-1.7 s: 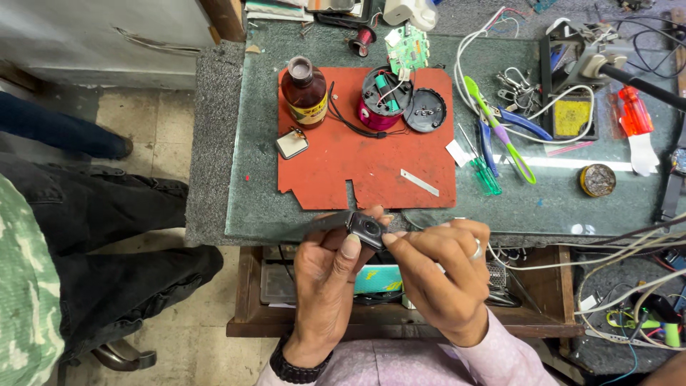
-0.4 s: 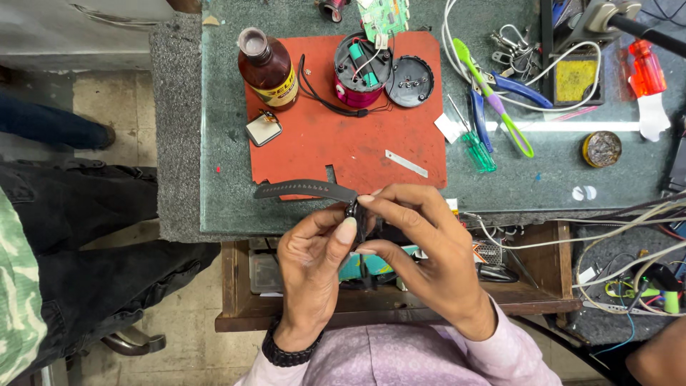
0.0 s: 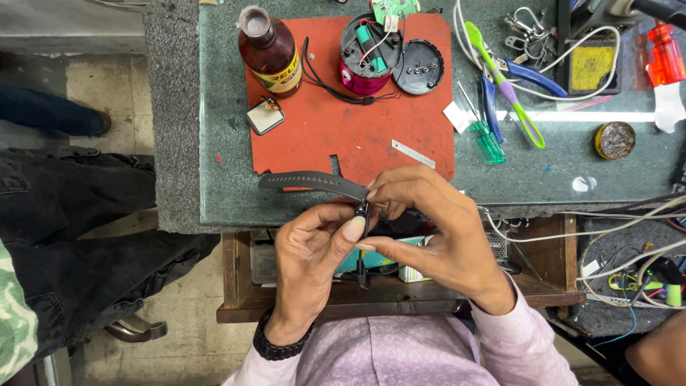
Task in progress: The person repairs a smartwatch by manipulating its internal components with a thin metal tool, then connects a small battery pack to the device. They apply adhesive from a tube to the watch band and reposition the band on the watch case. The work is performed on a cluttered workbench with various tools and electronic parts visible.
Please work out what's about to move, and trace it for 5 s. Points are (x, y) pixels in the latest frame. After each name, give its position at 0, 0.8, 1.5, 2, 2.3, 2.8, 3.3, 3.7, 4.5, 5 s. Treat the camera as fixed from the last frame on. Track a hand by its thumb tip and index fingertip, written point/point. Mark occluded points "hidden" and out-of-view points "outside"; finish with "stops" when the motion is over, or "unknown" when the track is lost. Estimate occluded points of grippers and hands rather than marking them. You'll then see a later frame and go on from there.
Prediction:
black smartwatch with strap: (362, 217) (356, 207) (355, 205) (373, 195) (376, 195) (375, 194) (372, 192) (374, 191) (355, 213) (365, 214)
left hand: (353, 226)/(360, 215) (352, 219)/(355, 205) (347, 211)/(351, 196) (379, 233)/(344, 176) (384, 229)/(348, 177) (381, 227)/(347, 176) (381, 225)/(348, 175) (381, 223)/(349, 174) (359, 228)/(353, 178) (346, 214)/(356, 200)
right hand: (364, 248)/(376, 200) (375, 234)/(369, 188) (370, 225)/(364, 181) (392, 211)/(394, 167) (392, 211)/(396, 166) (390, 210)/(394, 165) (388, 208)/(391, 165) (388, 208)/(392, 164) (367, 232)/(371, 190) (382, 219)/(387, 177)

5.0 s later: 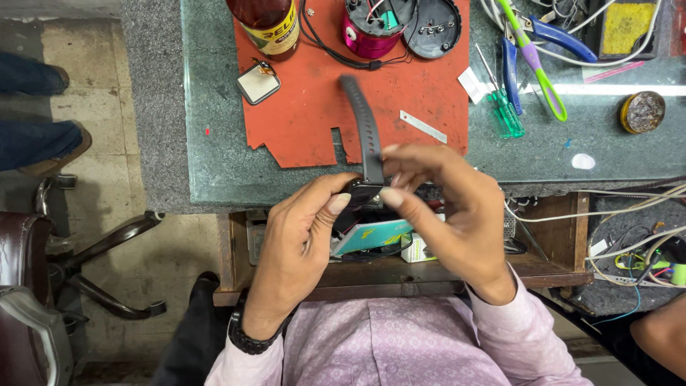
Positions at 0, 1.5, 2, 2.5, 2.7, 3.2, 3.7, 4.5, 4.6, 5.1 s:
black smartwatch with strap: (364, 193) (373, 134) (373, 136) (373, 138) (372, 136) (370, 140) (368, 141) (361, 124) (359, 124) (359, 130)
left hand: (344, 194)/(355, 178) (383, 155)/(362, 110) (381, 154)/(360, 117) (381, 155)/(360, 119) (379, 154)/(359, 119) (379, 158)/(358, 123) (380, 158)/(359, 125) (377, 140)/(345, 125) (372, 143)/(342, 126) (376, 141)/(345, 120)
right hand: (383, 199)/(390, 153) (395, 135)/(429, 128) (394, 136)/(429, 125) (394, 139)/(431, 128) (393, 140)/(432, 131) (388, 142)/(431, 128) (390, 141)/(429, 113) (573, 271)/(547, 241) (571, 266)/(544, 235) (531, 229)/(532, 217)

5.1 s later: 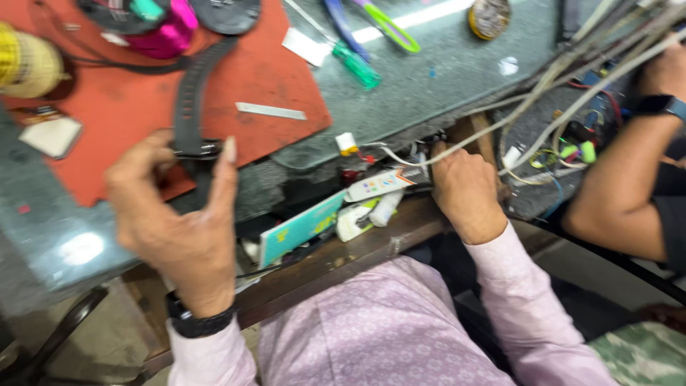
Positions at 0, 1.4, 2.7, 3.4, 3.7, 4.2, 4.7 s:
black smartwatch with strap: (198, 152) (197, 167) (197, 163) (182, 162) (180, 156) (190, 149) (203, 137)
metal tweezers: hidden (286, 167) hidden hidden (341, 109) (330, 154) (375, 135)
small curled black strand: hidden hidden (350, 122) (292, 85) (288, 82) (281, 77) (281, 77)
left hand: (229, 155)/(172, 150) (219, 170)/(162, 153) (220, 162)/(162, 150) (207, 156)/(147, 153) (209, 152)/(144, 149) (220, 158)/(157, 137) (233, 153)/(173, 140)
right hand: (444, 170)/(441, 158) (253, 185)/(238, 163) (328, 149)/(339, 143) (329, 117)/(273, 90) (369, 134)/(299, 65) (350, 170)/(323, 135) (340, 231)/(323, 213)

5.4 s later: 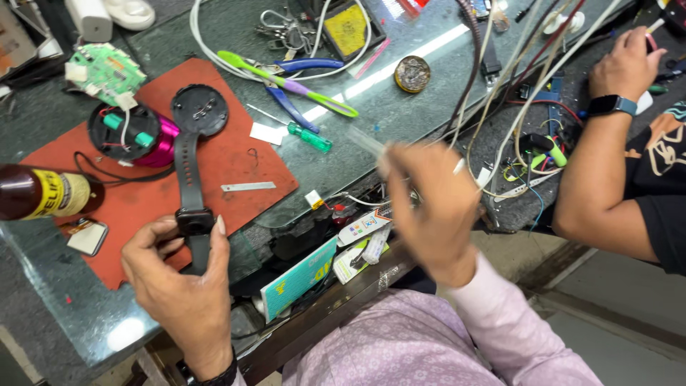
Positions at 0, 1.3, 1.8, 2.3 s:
black smartwatch with strap: (195, 221) (185, 235) (190, 230) (198, 230)
metal tweezers: (381, 152) (397, 117) stops
left hand: (223, 227)/(175, 233) (198, 241)/(160, 242) (189, 249)/(179, 240) (194, 250)/(189, 249)
right hand: (387, 168)/(388, 160) (306, 266)/(306, 245) (314, 257)/(309, 236) (315, 250)/(309, 230)

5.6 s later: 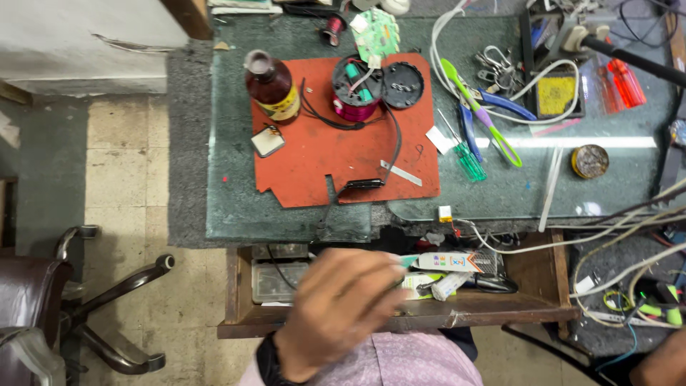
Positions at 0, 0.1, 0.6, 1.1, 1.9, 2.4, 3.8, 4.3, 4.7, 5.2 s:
yellow adhesive tube: hidden (617, 317) (454, 295) (450, 274) (447, 275) (447, 275) (478, 222) (459, 206) (452, 201) (451, 198)
left hand: (411, 295)/(397, 264) (439, 325)/(432, 275) (400, 309)/(383, 293) (380, 287)/(366, 257) (374, 274)/(371, 260) (375, 273)/(358, 257) (350, 198)/(352, 179) (345, 194)/(352, 175) (348, 198)/(353, 175) (362, 193)/(353, 173)
right hand: (665, 307)/(676, 284) (607, 337)/(603, 303) (491, 289)/(464, 268) (489, 275)/(460, 250) (482, 275)/(455, 252) (477, 276)/(451, 253) (503, 237)/(500, 220) (483, 217)/(480, 203) (474, 211)/(469, 195) (474, 205)/(468, 188)

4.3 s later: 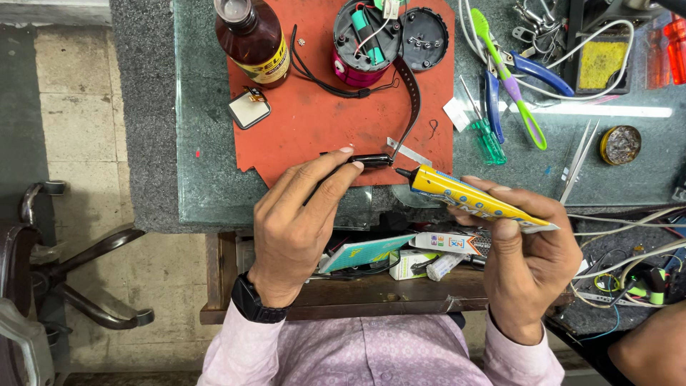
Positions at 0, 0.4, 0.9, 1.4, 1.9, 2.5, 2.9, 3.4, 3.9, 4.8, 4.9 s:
yellow adhesive tube: (476, 200) (468, 193) (466, 189) (458, 179) (473, 198) (474, 186) (462, 183) (458, 183) (446, 194) (423, 209) (422, 210)
left hand: (341, 182)/(351, 161) (344, 185)/(352, 161) (361, 180)/(353, 159) (359, 172)/(348, 145) (347, 179)/(353, 161) (342, 188)/(351, 176) (341, 187)/(352, 176) (341, 187)/(352, 176) (340, 182)/(345, 172) stops
right hand: (506, 219)/(501, 198) (495, 209)/(488, 187) (494, 202)/(487, 178) (482, 192)/(479, 171) (494, 206)/(506, 194) (512, 189)/(509, 174) (494, 184)/(496, 167) (490, 181)/(497, 168) (471, 200)/(481, 189) (452, 219)/(453, 198) (455, 220)/(450, 201)

